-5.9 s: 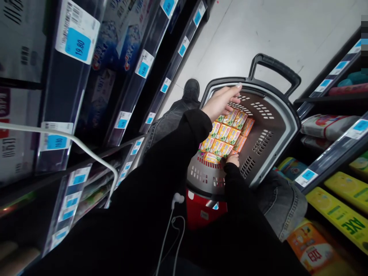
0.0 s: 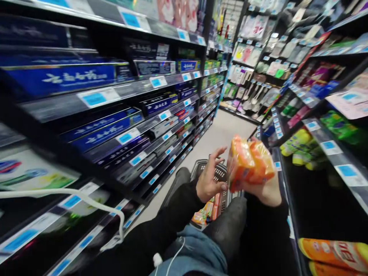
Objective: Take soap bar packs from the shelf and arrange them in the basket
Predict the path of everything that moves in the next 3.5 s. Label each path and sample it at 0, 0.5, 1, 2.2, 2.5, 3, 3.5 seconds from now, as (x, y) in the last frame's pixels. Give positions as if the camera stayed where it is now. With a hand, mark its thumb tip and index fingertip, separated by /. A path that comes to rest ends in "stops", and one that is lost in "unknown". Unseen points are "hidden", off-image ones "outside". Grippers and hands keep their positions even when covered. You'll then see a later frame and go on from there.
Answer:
orange soap pack: (240, 162) (190, 194) (186, 192) (196, 195) (195, 198) (196, 195) (206, 186)
orange soap pack: (260, 162) (243, 201) (238, 196) (228, 194) (229, 194) (228, 193) (220, 196)
left hand: (226, 191)/(224, 150) (181, 180)/(205, 181) (180, 180)/(193, 183) (204, 202)/(201, 201) (201, 208)/(199, 203) (202, 206)/(201, 202) (219, 201)/(227, 186)
right hand: (236, 183)/(253, 142) (246, 188)/(230, 183) (250, 191)/(237, 185) (234, 190)/(230, 190) (234, 189)/(230, 190) (233, 188)/(228, 189) (219, 188)/(217, 189)

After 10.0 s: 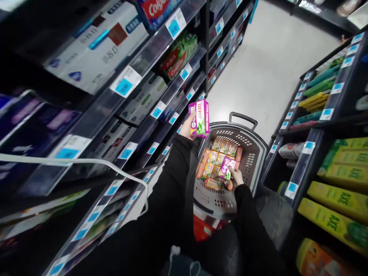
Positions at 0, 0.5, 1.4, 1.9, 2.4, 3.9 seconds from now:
purple soap pack: (228, 168) hidden hidden hidden (222, 142) (222, 142)
purple soap pack: (199, 118) (201, 107) (204, 110) (208, 103) (222, 140) (227, 137)
left hand: (195, 110)/(202, 111) (198, 108)/(204, 110) (200, 110)/(209, 112) (227, 127)/(224, 129) (215, 123)/(214, 123) (215, 127)/(214, 126)

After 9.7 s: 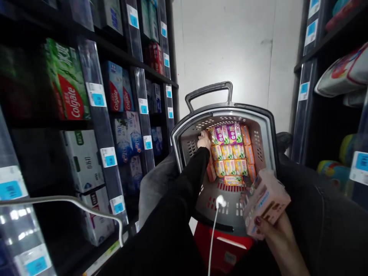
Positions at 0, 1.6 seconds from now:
left hand: (206, 139)/(202, 132) (194, 184)/(195, 176)
right hand: (256, 217)/(257, 194) (212, 153)/(219, 151)

